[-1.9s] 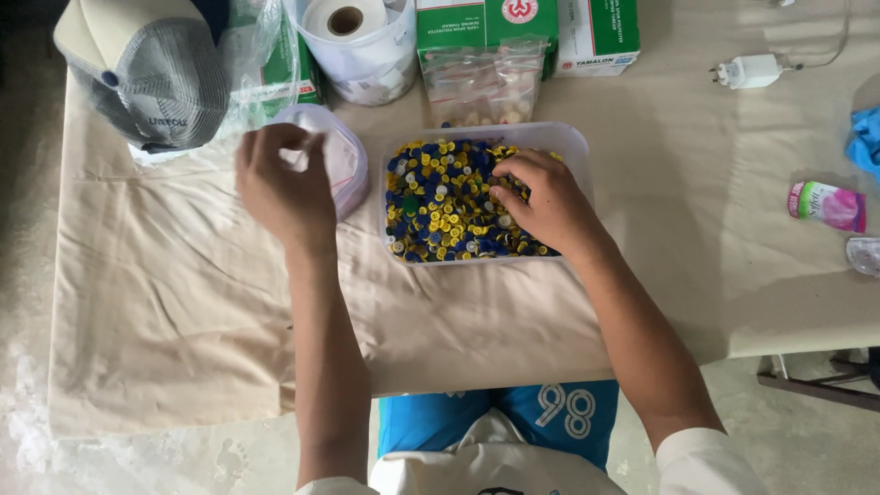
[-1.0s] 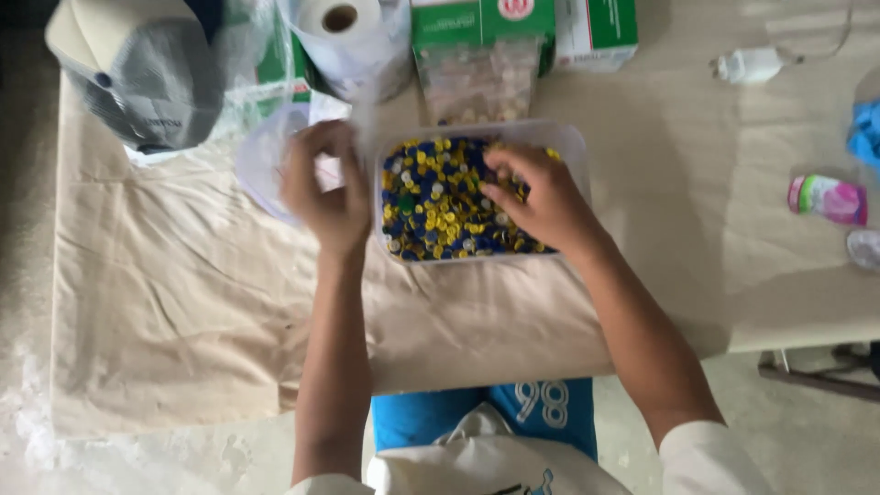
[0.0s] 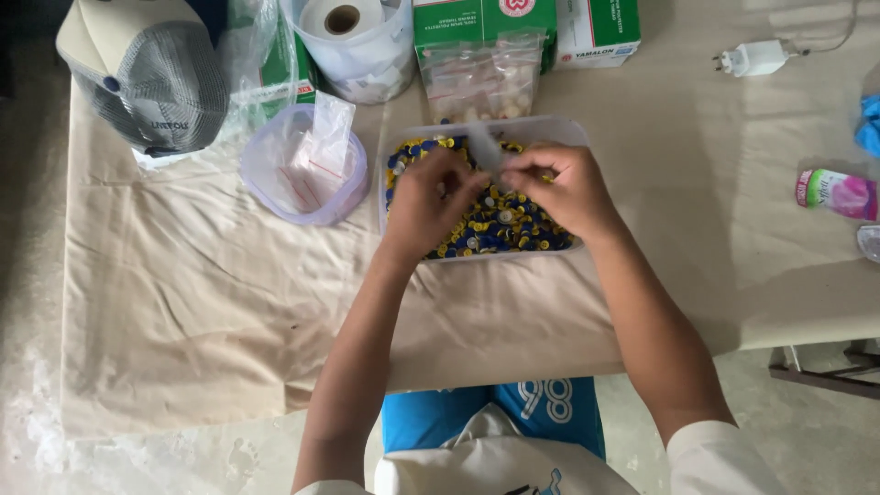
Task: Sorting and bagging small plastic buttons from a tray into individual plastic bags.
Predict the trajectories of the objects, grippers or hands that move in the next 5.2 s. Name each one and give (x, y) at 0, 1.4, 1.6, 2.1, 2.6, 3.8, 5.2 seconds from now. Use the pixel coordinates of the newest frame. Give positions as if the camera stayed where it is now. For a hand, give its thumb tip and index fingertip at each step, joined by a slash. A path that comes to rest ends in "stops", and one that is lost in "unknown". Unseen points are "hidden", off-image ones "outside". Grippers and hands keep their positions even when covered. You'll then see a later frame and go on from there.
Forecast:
small clear zip bag: (485, 151) (491, 181) (491, 180) (477, 180) (486, 182) (485, 171) (399, 130)
left hand: (489, 176)/(465, 180) (512, 208)/(497, 144) (510, 202)/(496, 144) (482, 173)/(483, 174) (513, 202)/(488, 130) (509, 193)/(476, 121) (413, 136)/(391, 117)
right hand: (504, 173)/(504, 171) (509, 175)/(505, 176) (512, 175)/(507, 177) (522, 151)/(516, 140) (507, 169)/(508, 164) (505, 172)/(507, 174) (504, 209)/(522, 195)

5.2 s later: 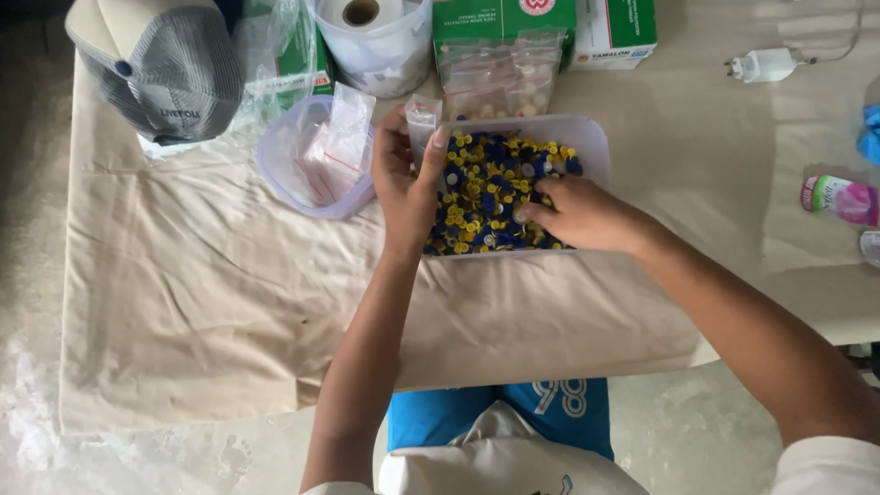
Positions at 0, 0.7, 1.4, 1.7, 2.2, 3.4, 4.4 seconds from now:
small clear zip bag: (424, 127) (409, 125) (419, 127) (415, 124) (397, 126) (405, 124) (458, 151)
left hand: (438, 134)/(415, 114) (425, 126)/(403, 104) (441, 130)/(413, 104) (434, 128)/(409, 107) (415, 128)/(387, 104) (424, 129)/(396, 103) (458, 149)/(469, 142)
right hand: (520, 209)/(536, 196) (487, 172)/(472, 158) (514, 173)/(518, 163) (495, 167)/(491, 162) (475, 160)/(448, 162) (477, 145)/(451, 145) (485, 220)/(491, 158)

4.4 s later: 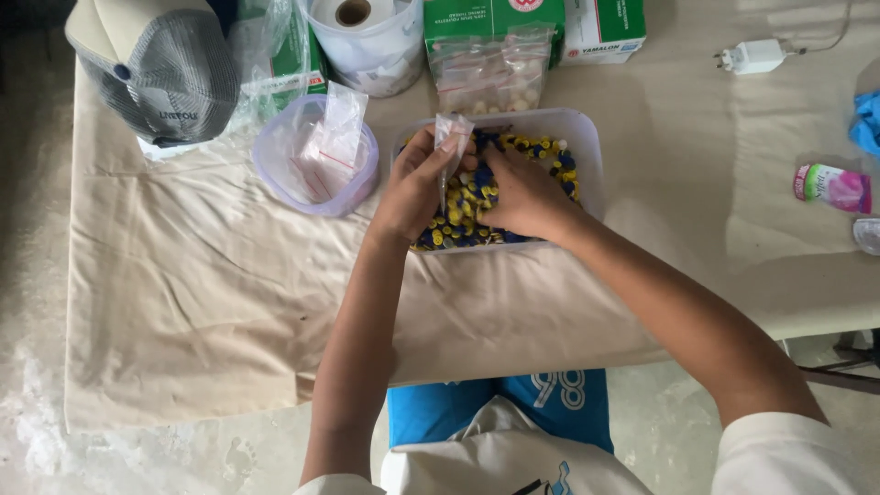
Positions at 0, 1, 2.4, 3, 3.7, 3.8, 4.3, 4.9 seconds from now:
small clear zip bag: (451, 144) (429, 131) (444, 138) (448, 135) (479, 151) (480, 151) (441, 154) (424, 146)
white button: hidden hidden (498, 175) (498, 161) (498, 140) (494, 145) (465, 166) (442, 184)
left hand: (450, 142)/(462, 135) (428, 130)/(432, 112) (449, 134)/(450, 117) (461, 141)/(451, 112) (501, 173)/(478, 133) (501, 176)/(479, 137) (458, 139)/(440, 155) (431, 127)/(423, 118)
right hand: (479, 213)/(484, 152) (472, 200)/(465, 180) (501, 137)/(510, 136) (502, 164)/(506, 161) (506, 138)/(506, 139) (502, 139)/(500, 134) (485, 162)/(480, 143) (533, 145)/(519, 133)

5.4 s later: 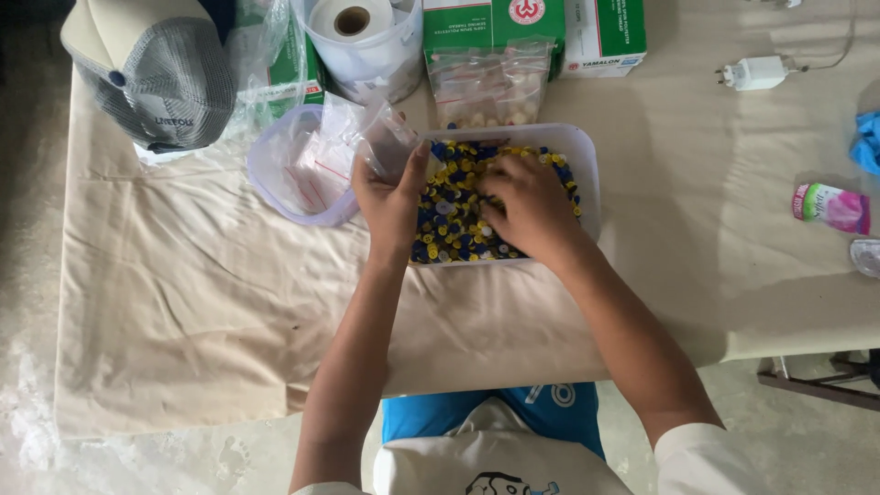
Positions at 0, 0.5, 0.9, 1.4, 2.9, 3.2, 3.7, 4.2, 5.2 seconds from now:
small clear zip bag: (388, 142) (388, 147) (390, 145) (400, 151) (406, 144) (409, 141) (431, 148) (445, 153) (453, 177)
pink button: hidden hidden hidden (504, 165) hidden hidden hidden (513, 189) hidden
left hand: (417, 145)/(399, 133) (419, 154)/(401, 111) (419, 156)/(405, 112) (401, 140)/(425, 125) (435, 147)/(417, 111) (431, 145)/(416, 112) (441, 152)/(443, 123) (449, 157)/(456, 130) (460, 171)/(477, 147)
right hand: (484, 204)/(484, 192) (528, 177)/(529, 157) (492, 188)/(474, 169) (529, 158)/(502, 127) (541, 195)/(529, 188) (533, 207)/(533, 205) (517, 190)/(505, 184) (514, 175)/(499, 170) (508, 165)/(498, 129)

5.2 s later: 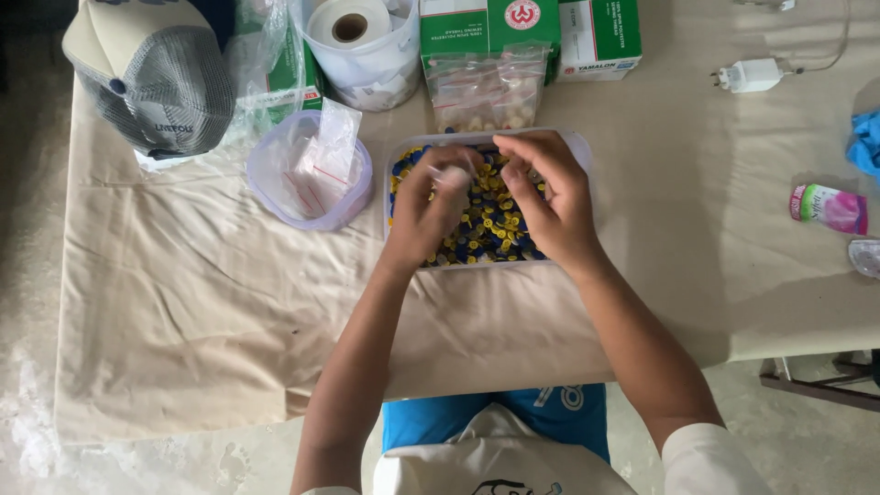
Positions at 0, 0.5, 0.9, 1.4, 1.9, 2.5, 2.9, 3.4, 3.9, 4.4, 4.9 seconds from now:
small clear zip bag: (450, 184) (475, 193) (459, 159) (402, 147) (396, 148) (397, 148) (398, 152) (384, 154) (373, 157) (373, 159) (380, 158)
left hand: (457, 179)/(473, 154) (470, 186)/(482, 154) (451, 158)/(459, 159) (382, 148)/(398, 154) (410, 144)/(388, 145) (418, 145)/(393, 144) (409, 152)/(406, 145) (349, 152)/(371, 109) (335, 162)/(358, 112) (335, 158)/(363, 113) (343, 160)/(367, 114)
right hand: (504, 172)/(493, 137) (492, 179)/(483, 174) (476, 197)/(468, 182) (450, 251)/(446, 228) (482, 204)/(472, 197) (493, 211)/(520, 204) (530, 158)/(521, 159) (496, 213)/(488, 215) (483, 203)/(474, 204) (454, 248)/(437, 245) (521, 202)/(509, 205)

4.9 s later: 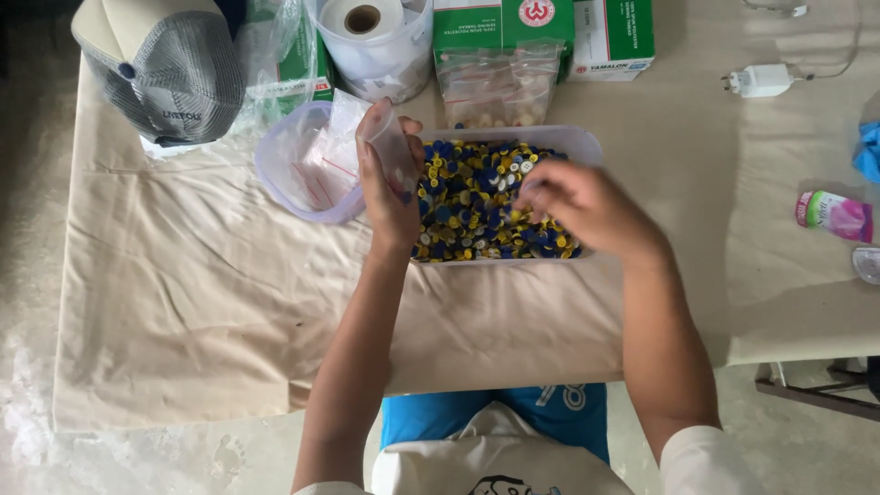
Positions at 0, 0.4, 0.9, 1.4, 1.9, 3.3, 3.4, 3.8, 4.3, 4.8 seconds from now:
small clear zip bag: (392, 148) (409, 151) (478, 168) (493, 188) (484, 169) (438, 157) (429, 154) (434, 151) (434, 150) (447, 148)
pink button: hidden hidden hidden hidden hidden (440, 198) (442, 195) (459, 178) hidden hidden
left hand: (355, 149)/(379, 104) (382, 142)/(412, 104) (503, 186)/(487, 142) (518, 203)/(499, 159) (505, 183)/(484, 155) (452, 150)/(427, 127) (442, 148)/(428, 140) (427, 141)/(436, 113) (431, 162)/(435, 102) (453, 151)/(466, 124)
right hand: (532, 196)/(520, 200) (527, 170)/(519, 161) (527, 164)/(522, 159) (523, 162)/(515, 151) (524, 154)/(513, 148) (539, 191)/(530, 185) (538, 177)/(523, 173) (515, 186)/(500, 179) (505, 199)/(486, 191) (501, 212)/(492, 202)

